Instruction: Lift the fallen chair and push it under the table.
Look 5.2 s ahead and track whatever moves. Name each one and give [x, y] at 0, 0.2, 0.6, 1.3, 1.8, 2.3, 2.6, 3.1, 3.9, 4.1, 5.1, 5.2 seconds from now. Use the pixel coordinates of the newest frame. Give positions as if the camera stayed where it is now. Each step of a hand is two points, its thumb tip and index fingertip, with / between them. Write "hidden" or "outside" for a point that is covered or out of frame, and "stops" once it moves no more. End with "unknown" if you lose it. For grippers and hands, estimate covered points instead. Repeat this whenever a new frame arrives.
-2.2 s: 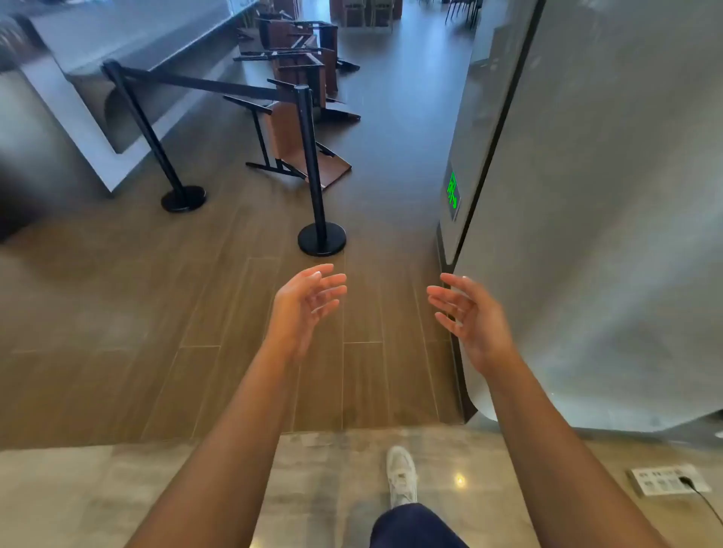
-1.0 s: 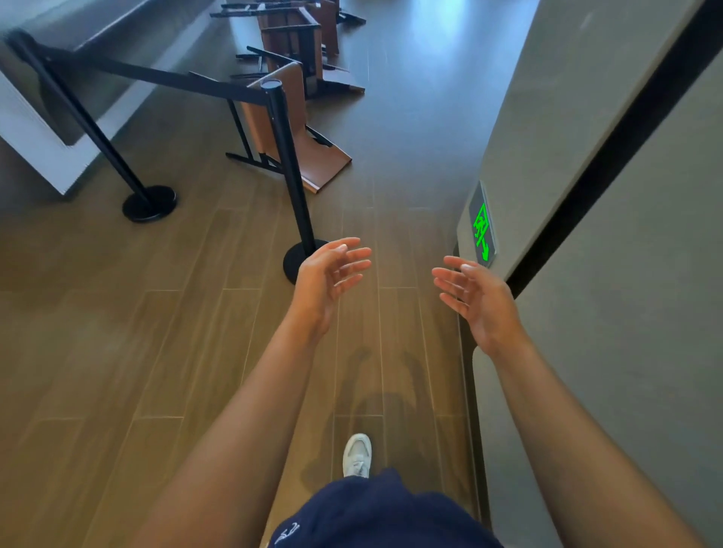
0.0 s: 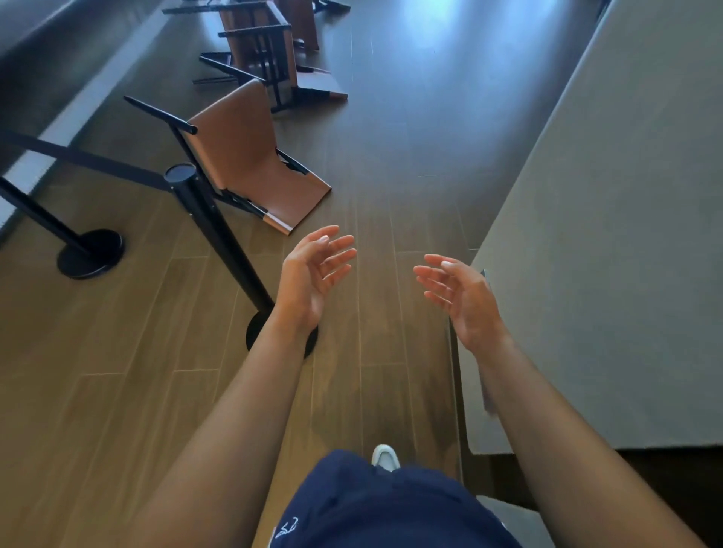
left hand: [327, 241]/[342, 230] [334, 198]/[346, 190] [334, 121]/[344, 115] [349, 61]/[357, 59] [338, 58]/[343, 51] [310, 42]/[315, 36] [299, 43]/[302, 39] [287, 66]/[285, 59] [302, 157]/[300, 153] [309, 175]/[307, 170] [319, 196]/[311, 191] [318, 198]/[310, 192]
right hand: [441, 265]/[422, 259] [440, 217]/[423, 215] [415, 131]/[402, 130] [410, 66]/[401, 67] [388, 50]/[380, 51] [350, 37]/[343, 38] [334, 40]/[327, 41] [316, 50]/[312, 53] [309, 154]/[306, 157] [311, 175]/[308, 179] [319, 194]/[321, 202] [318, 191]/[318, 200]

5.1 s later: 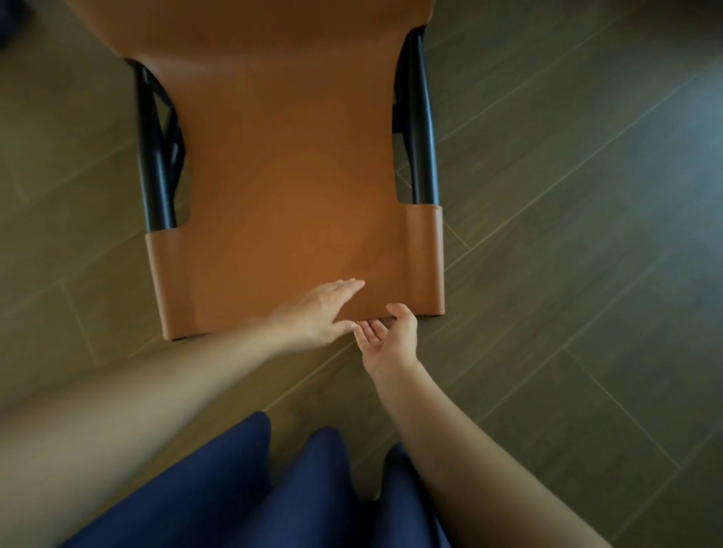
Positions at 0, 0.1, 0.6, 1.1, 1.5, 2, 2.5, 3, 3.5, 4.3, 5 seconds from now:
brown leather chair with black frame: [277, 85] [277, 85] [279, 65] outside outside outside outside outside outside outside outside
left hand: [356, 322]/[363, 276] [348, 326]/[355, 274] [336, 325]/[343, 259] [250, 226]/[285, 191] outside unknown
right hand: [380, 304]/[378, 318] [382, 295]/[372, 308] [368, 301]/[373, 294] [369, 193]/[364, 186] outside unknown

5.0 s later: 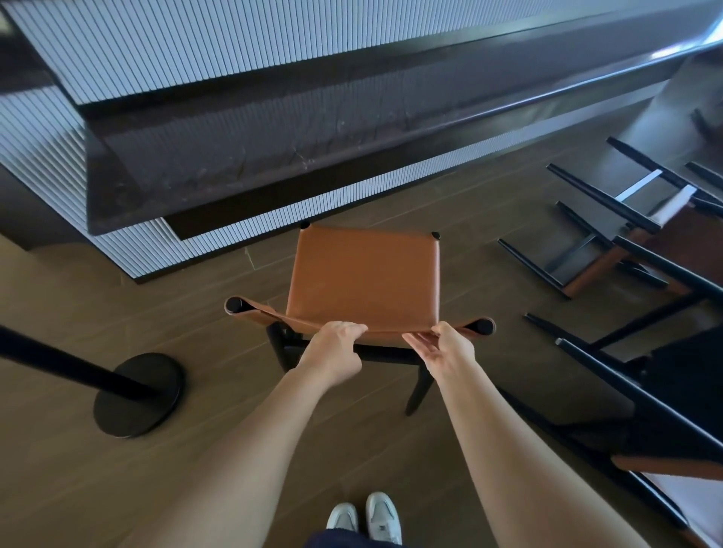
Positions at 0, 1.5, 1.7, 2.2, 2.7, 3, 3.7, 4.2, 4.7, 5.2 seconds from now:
brown leather chair with black frame: [363, 303] [364, 295] [361, 291] [357, 272] [365, 241] [371, 224] [307, 180] [281, 192] [281, 196] [281, 202]
left hand: [345, 348]/[363, 318] [300, 289]/[295, 304] [298, 293]/[296, 299] [308, 254]/[305, 261] [311, 211]/[311, 209] [311, 192]/[305, 190] [235, 151]/[231, 142] [217, 171]/[212, 164] [221, 167]/[218, 166] [227, 188]/[225, 185]
right hand: [426, 331]/[424, 327] [420, 307]/[417, 313] [425, 315]/[420, 313] [425, 280]/[423, 275] [427, 221]/[427, 212] [429, 196]/[428, 193] [351, 129]/[354, 118] [319, 142]/[320, 136] [321, 145]/[320, 140] [330, 162]/[329, 154]

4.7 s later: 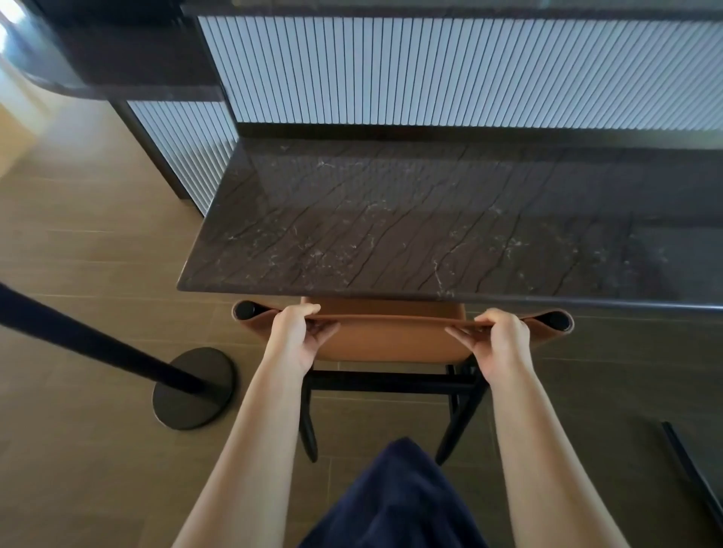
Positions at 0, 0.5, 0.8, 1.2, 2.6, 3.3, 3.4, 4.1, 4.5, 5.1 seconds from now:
left hand: [323, 309]/[320, 303] [318, 340]/[319, 331] [328, 340]/[326, 330] [342, 329]/[341, 321] [346, 317]/[342, 319] [413, 363]/[432, 365] [425, 383]/[446, 389] outside unknown
right hand: [472, 322]/[474, 308] [474, 352]/[477, 338] [470, 363]/[476, 350] [470, 341]/[473, 331] [476, 336]/[470, 336] [542, 424]/[520, 401] [558, 471]/[537, 442] outside unknown

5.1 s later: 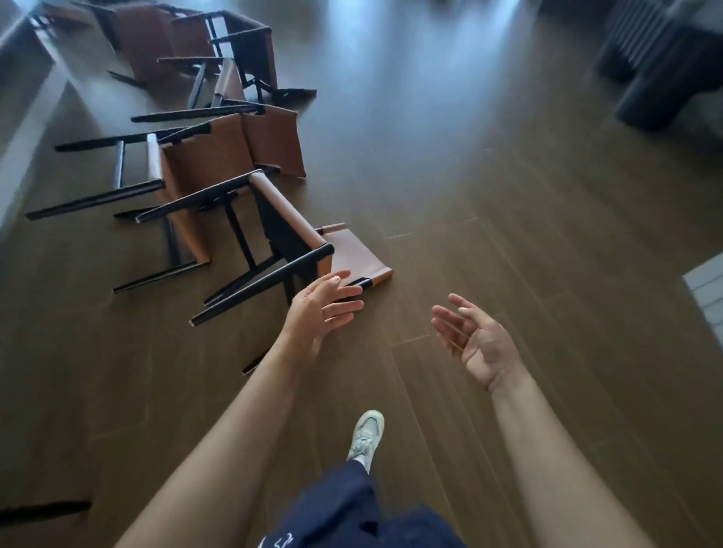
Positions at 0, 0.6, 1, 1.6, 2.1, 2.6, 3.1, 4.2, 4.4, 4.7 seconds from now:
left hand: [336, 277]/[351, 272] [430, 170]/[440, 165] [477, 143]/[483, 139] [480, 108]/[479, 107] [454, 66]/[456, 61] [435, 55]/[434, 51] [409, 62]/[406, 58] [363, 86]/[355, 85] [368, 91]/[360, 90] [371, 110]/[364, 110]
right hand: [457, 311]/[447, 297] [519, 205]/[511, 194] [555, 170]/[547, 162] [556, 110]/[548, 105] [512, 68]/[504, 67] [473, 44]/[467, 43] [436, 39]/[430, 40] [349, 69]/[348, 74] [349, 79]/[349, 83] [355, 101]/[355, 106]

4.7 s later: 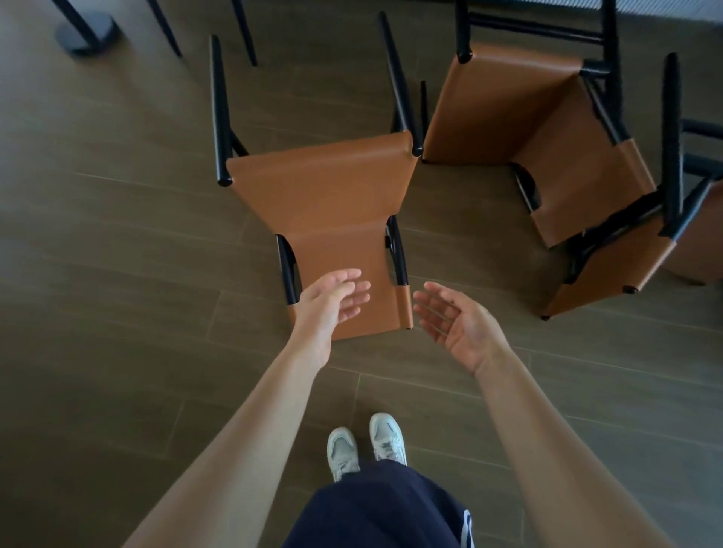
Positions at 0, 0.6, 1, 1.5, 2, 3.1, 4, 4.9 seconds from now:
brown leather chair with black frame: [333, 223] [333, 223] [333, 223] [333, 223] [333, 223] [335, 231] [315, 163] [298, 48]
left hand: [350, 286]/[360, 273] [358, 306]/[362, 300] [352, 307]/[363, 298] [352, 321]/[360, 308] [340, 336]/[347, 315] [341, 340]/[344, 319] [307, 272]/[316, 251] [268, 98]/[274, 78]
right hand: [439, 293]/[423, 287] [388, 308]/[381, 305] [375, 308]/[369, 307] [371, 316]/[364, 315] [370, 334]/[368, 333] [371, 331]/[370, 326] [368, 258]/[364, 257] [343, 93]/[349, 97]

